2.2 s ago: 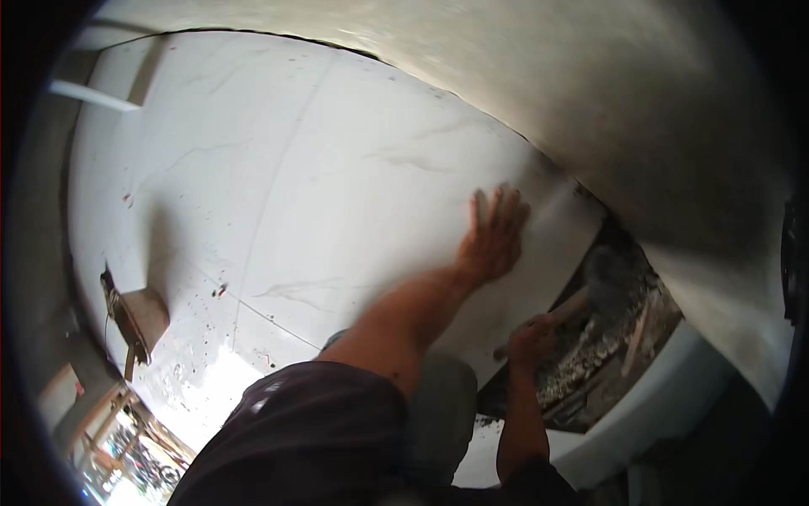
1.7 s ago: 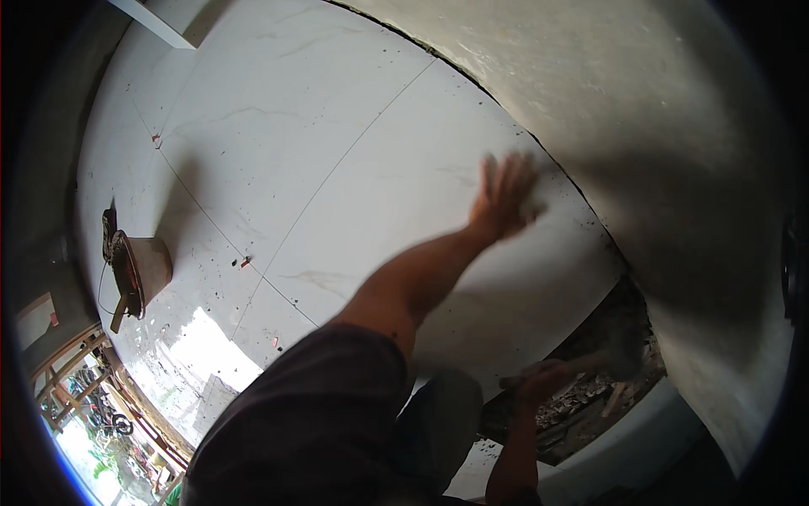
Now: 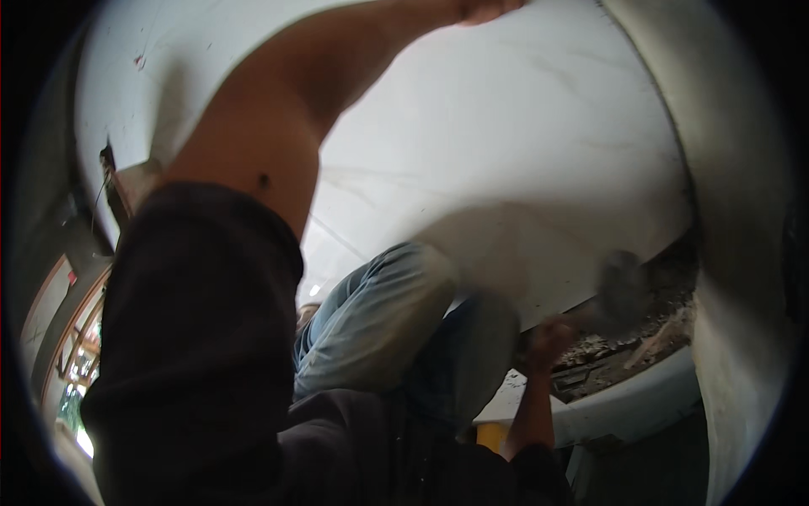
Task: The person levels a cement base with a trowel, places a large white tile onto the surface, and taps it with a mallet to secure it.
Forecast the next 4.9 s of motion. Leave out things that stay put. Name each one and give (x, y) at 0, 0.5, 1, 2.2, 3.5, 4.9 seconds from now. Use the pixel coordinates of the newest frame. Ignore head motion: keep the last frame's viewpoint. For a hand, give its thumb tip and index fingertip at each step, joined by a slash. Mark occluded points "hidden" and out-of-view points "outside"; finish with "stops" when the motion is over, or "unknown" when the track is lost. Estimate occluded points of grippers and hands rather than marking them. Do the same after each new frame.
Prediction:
rubber mallet with wooden handle: (611, 301) (642, 323) (608, 300) (556, 222) (547, 198) (592, 247)
left hand: outside (512, 12)/outside (512, 14)/outside unknown
right hand: (536, 318)/(541, 322) (553, 318)/(557, 323) (542, 330)/(542, 325) (543, 281)/(542, 284) (541, 264)/(545, 277) (545, 285)/(550, 298)

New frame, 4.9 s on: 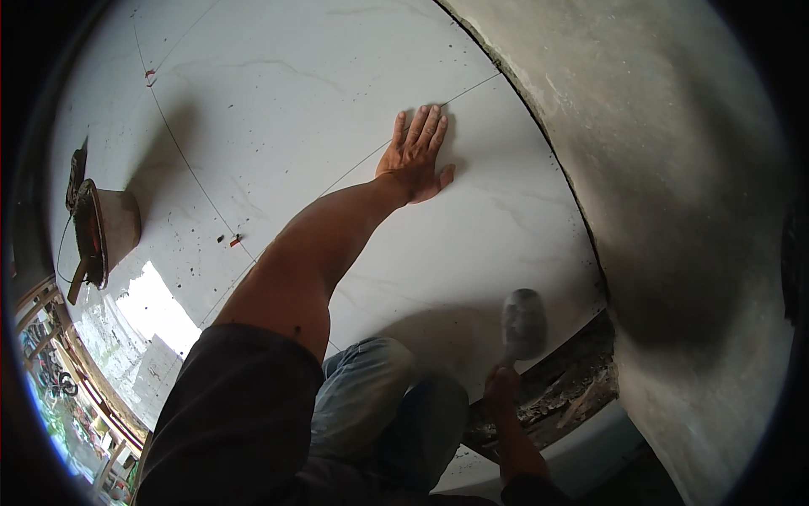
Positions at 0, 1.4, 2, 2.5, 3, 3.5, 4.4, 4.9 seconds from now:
rubber mallet with wooden handle: (522, 331) (516, 365) (529, 331) (501, 349) (467, 324) (494, 338) (468, 316) (488, 327)
left hand: (449, 165)/(442, 116) (487, 131)/(485, 87) (453, 175)/(432, 126) (453, 176)/(431, 129) (455, 168)/(433, 121) unknown
right hand: (484, 364)/(489, 373) (478, 370)/(476, 370) (488, 365)/(486, 371) (479, 370)/(480, 368) (467, 364)/(470, 348) (466, 365)/(469, 355) (475, 354)/(481, 346) (471, 353)/(477, 354)

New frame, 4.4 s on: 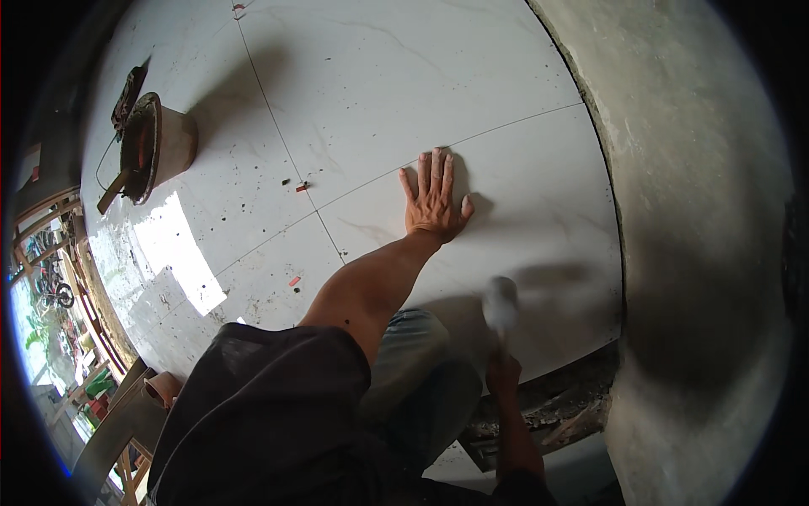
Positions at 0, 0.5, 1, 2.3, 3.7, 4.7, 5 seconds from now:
rubber mallet with wooden handle: (501, 314) (512, 330) (539, 345) (522, 336) (564, 289) (343, 324) (390, 392)
right hand: (498, 351)/(505, 344) (491, 350)/(496, 352) (497, 348)/(499, 337) (494, 348)/(493, 347) (517, 327)/(520, 338) (369, 376)/(381, 371) (399, 446)/(410, 446)

